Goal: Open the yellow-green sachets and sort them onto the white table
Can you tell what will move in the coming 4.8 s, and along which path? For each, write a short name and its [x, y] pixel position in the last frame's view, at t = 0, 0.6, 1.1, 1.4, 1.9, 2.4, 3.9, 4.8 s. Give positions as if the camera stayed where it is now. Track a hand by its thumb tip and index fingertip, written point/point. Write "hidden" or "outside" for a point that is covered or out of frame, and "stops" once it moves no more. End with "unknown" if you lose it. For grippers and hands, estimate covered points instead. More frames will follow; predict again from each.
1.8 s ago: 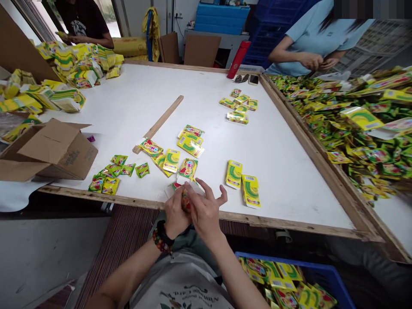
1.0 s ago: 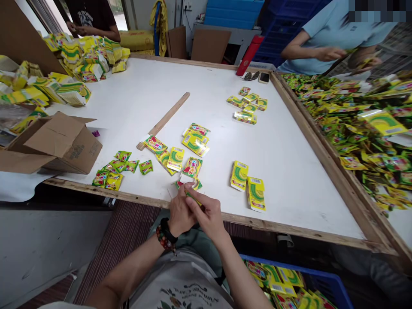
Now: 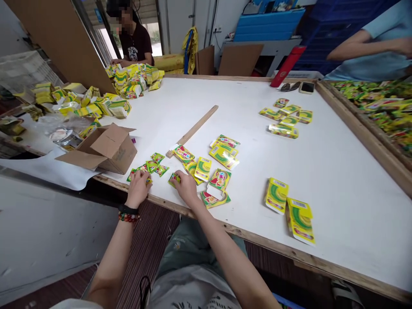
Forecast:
yellow-green carton: [203, 169] [203, 169] [203, 169] [205, 175] [216, 208] [209, 210] [211, 207] hidden
small bunch of yellow-green sachets: [174, 179] [176, 190] [229, 205] [260, 204] [224, 200] [226, 203] hidden hidden
left hand: [151, 183]/[151, 179] [168, 185]/[163, 175] [198, 169]/[211, 170] [212, 167]/[216, 158] [221, 213]/[219, 192] [213, 206]/[211, 192] [215, 209]/[210, 196] [167, 177]/[169, 175]
right hand: [173, 179]/[173, 178] [179, 189]/[178, 190] [226, 198]/[226, 198] [253, 198]/[250, 196] [231, 204]/[219, 199] [214, 202]/[212, 186] [207, 210]/[204, 193] [278, 283]/[274, 275]

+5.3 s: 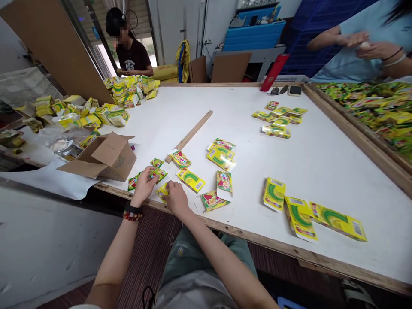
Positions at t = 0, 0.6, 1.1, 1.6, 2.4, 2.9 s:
yellow-green carton: [181, 160] [181, 160] [182, 160] [188, 161] [201, 208] [196, 206]
small bunch of yellow sachets: [164, 191] [176, 198] [206, 189] [232, 187] [205, 196] hidden
left hand: [160, 175]/[159, 172] [172, 192]/[177, 188] [176, 156]/[174, 155] [196, 167]/[187, 157] [210, 208]/[197, 188] unknown
right hand: [165, 196]/[166, 187] [178, 189]/[179, 193] [199, 188]/[199, 188] [222, 187]/[219, 183] [206, 196]/[201, 192] [203, 204]/[191, 189]

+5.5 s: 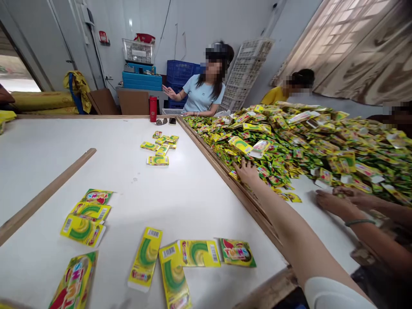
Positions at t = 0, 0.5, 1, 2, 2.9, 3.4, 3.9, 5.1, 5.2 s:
yellow-green carton: [75, 276] [75, 276] [75, 276] [75, 276] [75, 276] [75, 276] [78, 260] outside outside
large handful of yellow-green sachets: [246, 169] [252, 167] [162, 179] outside stops
right hand: [240, 171]/[234, 163] [247, 165]/[243, 159] [165, 186]/[165, 180] outside outside unknown

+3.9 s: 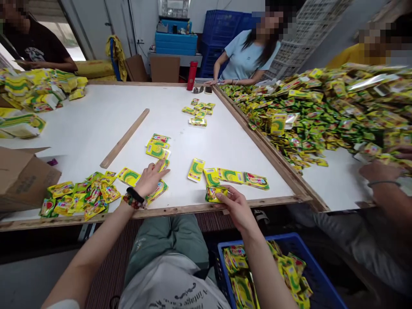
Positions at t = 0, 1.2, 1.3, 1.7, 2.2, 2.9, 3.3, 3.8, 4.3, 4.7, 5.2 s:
yellow-green carton: [162, 165] [175, 195] [176, 199] [178, 207] [167, 207] [163, 210] [167, 206] [167, 204] [230, 239] [171, 230] hidden
small bunch of yellow-green sachets: [217, 194] [191, 190] [190, 193] [176, 201] hidden hidden hidden hidden hidden hidden hidden
left hand: [154, 180]/[169, 172] [175, 201]/[172, 183] [178, 204]/[173, 185] [179, 209]/[175, 193] [173, 206]/[164, 190] [172, 211]/[159, 198] [173, 208]/[164, 194] [170, 207]/[161, 191] [137, 206]/[139, 204] [169, 220]/[179, 213] [107, 207]/[107, 206]
right hand: [215, 193]/[216, 187] [190, 192]/[195, 184] [191, 192]/[195, 184] [183, 196]/[173, 195] [170, 200]/[158, 193] [159, 204]/[153, 195] [157, 208]/[152, 195] [157, 210]/[153, 191] [224, 228]/[225, 214] [168, 218]/[165, 205] unknown

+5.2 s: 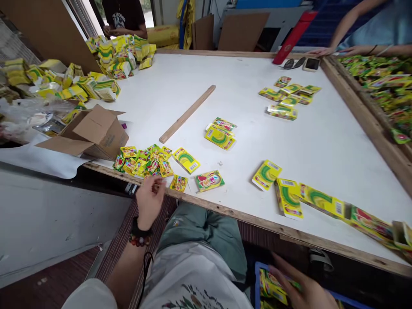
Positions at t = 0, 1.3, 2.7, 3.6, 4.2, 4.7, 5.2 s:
yellow-green carton: [186, 160] [186, 160] [216, 184] [215, 190] [210, 191] [213, 194] [234, 233]
small bunch of yellow-green sachets: hidden [202, 189] [248, 193] [218, 180] hidden hidden hidden
left hand: [166, 182]/[165, 180] [191, 183]/[193, 183] [221, 192]/[215, 174] [222, 193]/[221, 171] [217, 196]/[208, 176] [221, 200]/[211, 179] [209, 202]/[205, 183]

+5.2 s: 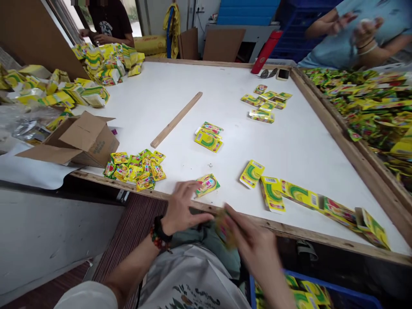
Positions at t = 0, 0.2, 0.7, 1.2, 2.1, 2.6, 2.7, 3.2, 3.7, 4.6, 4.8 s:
yellow-green carton: [206, 185] [206, 185] [206, 185] [206, 185] [213, 186] [200, 179] [200, 184] [209, 204] [209, 203] [204, 199] [207, 204]
small bunch of yellow-green sachets: hidden hidden [146, 180] [156, 181] [239, 202] [211, 207] [230, 205] [211, 196] [213, 194] hidden hidden
left hand: [200, 202]/[195, 184] [142, 174]/[142, 174] [143, 179]/[142, 179] [142, 179]/[141, 177] [199, 188]/[207, 179] [208, 186]/[197, 172] [206, 191]/[198, 174] [212, 207]/[209, 186] [214, 207]/[206, 186] [211, 204]/[198, 180] [211, 206]/[203, 187]
right hand: [230, 222]/[224, 210] [236, 235]/[231, 227] [146, 183]/[150, 170] [163, 179]/[163, 175] [234, 198]/[233, 193] [211, 207]/[203, 207] [222, 203]/[218, 202] [219, 190]/[209, 183] [221, 192]/[208, 187] [212, 195]/[215, 174] [208, 195]/[208, 176]

